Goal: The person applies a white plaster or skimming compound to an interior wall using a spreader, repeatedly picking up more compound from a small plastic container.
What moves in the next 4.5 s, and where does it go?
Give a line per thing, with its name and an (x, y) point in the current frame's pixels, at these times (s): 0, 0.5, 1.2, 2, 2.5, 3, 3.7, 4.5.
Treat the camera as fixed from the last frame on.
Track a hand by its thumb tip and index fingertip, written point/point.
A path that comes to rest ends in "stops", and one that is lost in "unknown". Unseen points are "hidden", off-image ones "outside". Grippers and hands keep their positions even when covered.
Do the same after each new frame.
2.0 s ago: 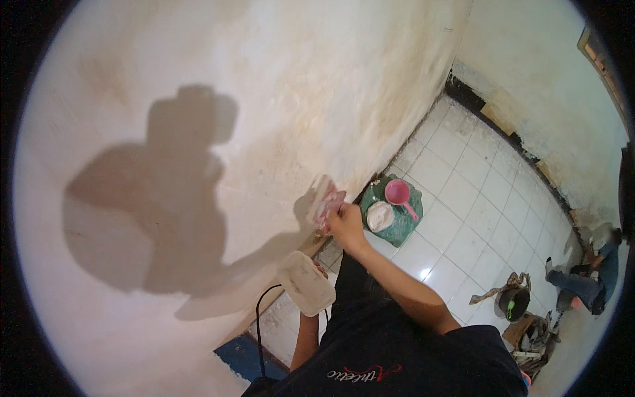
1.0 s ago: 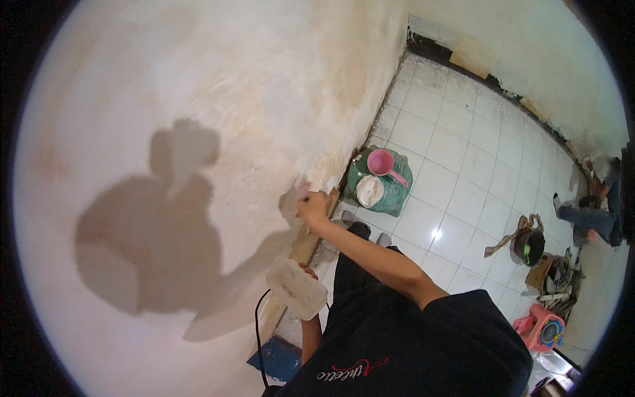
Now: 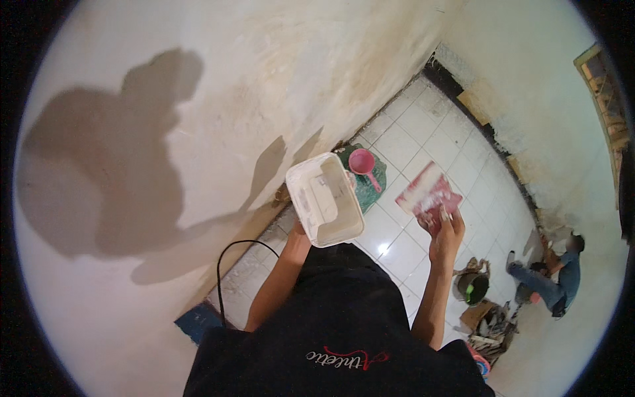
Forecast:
pink plastic plaster spreader: (430, 197) (391, 181) (356, 171) (339, 174) (341, 173) (352, 166) (372, 173) (356, 176)
white rectangular plastic container: (324, 199) (361, 183) (368, 172) (369, 170) (369, 174) (362, 179) (363, 182) (361, 185)
left hand: (304, 187)/(334, 171) (319, 169)/(353, 152) (320, 168)/(348, 152) (326, 171)/(349, 149) (325, 174)/(356, 155) (320, 170)/(351, 151) (323, 164)/(354, 148) (320, 170)/(353, 156)
right hand: (440, 207)/(437, 198) (403, 195)/(398, 172) (357, 198)/(347, 174) (351, 187)/(344, 166) (357, 184)/(349, 162) (364, 180)/(353, 160) (381, 177)/(376, 162) (365, 189)/(363, 175)

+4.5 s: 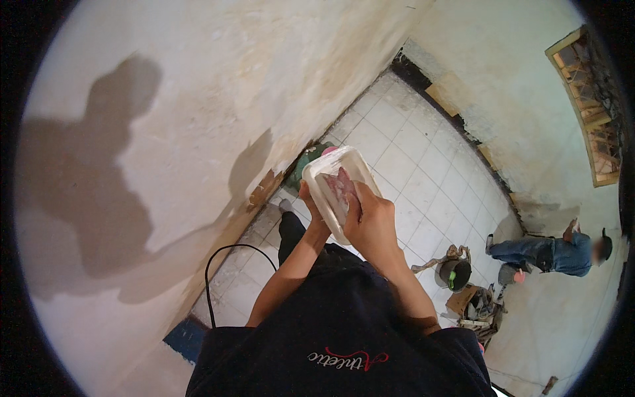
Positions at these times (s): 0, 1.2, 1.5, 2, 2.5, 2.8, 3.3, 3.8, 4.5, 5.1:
pink plastic plaster spreader: (339, 190) (349, 195) (343, 196) (339, 200) (340, 182) (337, 175) (335, 165) (373, 161) (343, 171) (324, 192)
white rectangular plastic container: (341, 194) (344, 202) (341, 201) (324, 205) (285, 255) (294, 289) hidden hidden hidden hidden
left hand: (299, 182)/(331, 164) (311, 182)/(345, 174) (315, 182)/(337, 174) (287, 189)/(316, 175) (247, 254)/(263, 232) (258, 286)/(274, 262) unknown
right hand: (349, 202)/(346, 188) (363, 195)/(360, 189) (355, 193)/(349, 191) (356, 187)/(348, 185) (351, 184)/(346, 180) (344, 171)/(341, 171) (332, 160)/(333, 165) (379, 170)/(373, 168) (343, 175)/(337, 180) (331, 193)/(326, 195)

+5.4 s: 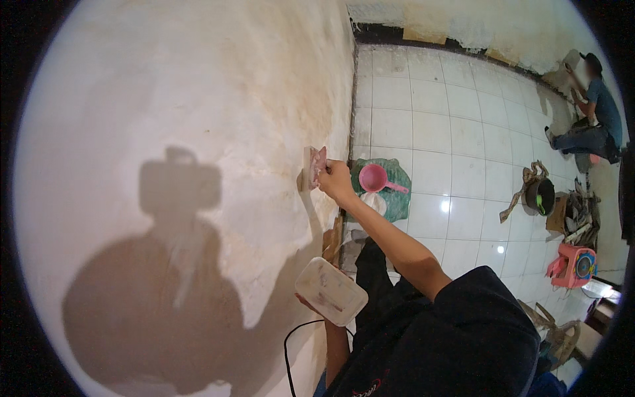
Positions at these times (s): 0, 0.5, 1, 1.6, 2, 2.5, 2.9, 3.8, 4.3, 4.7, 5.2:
pink plastic plaster spreader: (316, 168) (286, 161) (270, 201) (280, 203) (273, 211) (339, 171) (327, 157) (311, 161) (273, 133) (344, 186) (315, 181)
white rectangular plastic container: hidden hidden hidden hidden hidden (343, 322) (335, 310) (330, 302) stops
right hand: (319, 162)/(320, 175) (301, 163)/(298, 171) (284, 223)/(278, 209) (294, 210)/(287, 197) (279, 228)/(275, 214) (344, 162)/(342, 166) (328, 156)/(327, 159) (312, 159)/(309, 164) (287, 130)/(283, 138) (342, 186)/(341, 191) (318, 179)/(314, 181)

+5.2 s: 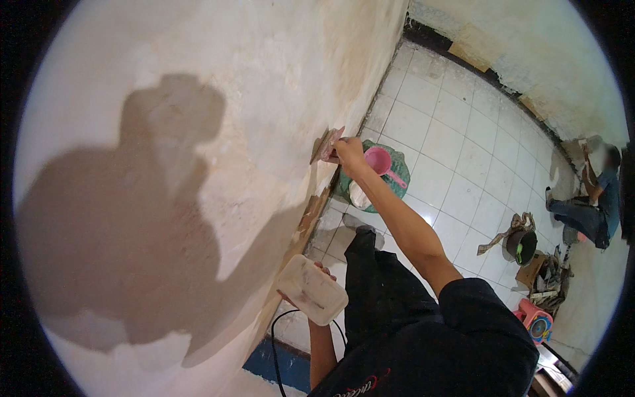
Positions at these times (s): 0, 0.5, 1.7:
pink plastic plaster spreader: (330, 145) (349, 154) (350, 55)
right hand: (334, 143)/(329, 145) (346, 153)/(343, 157) (326, 81)/(327, 86)

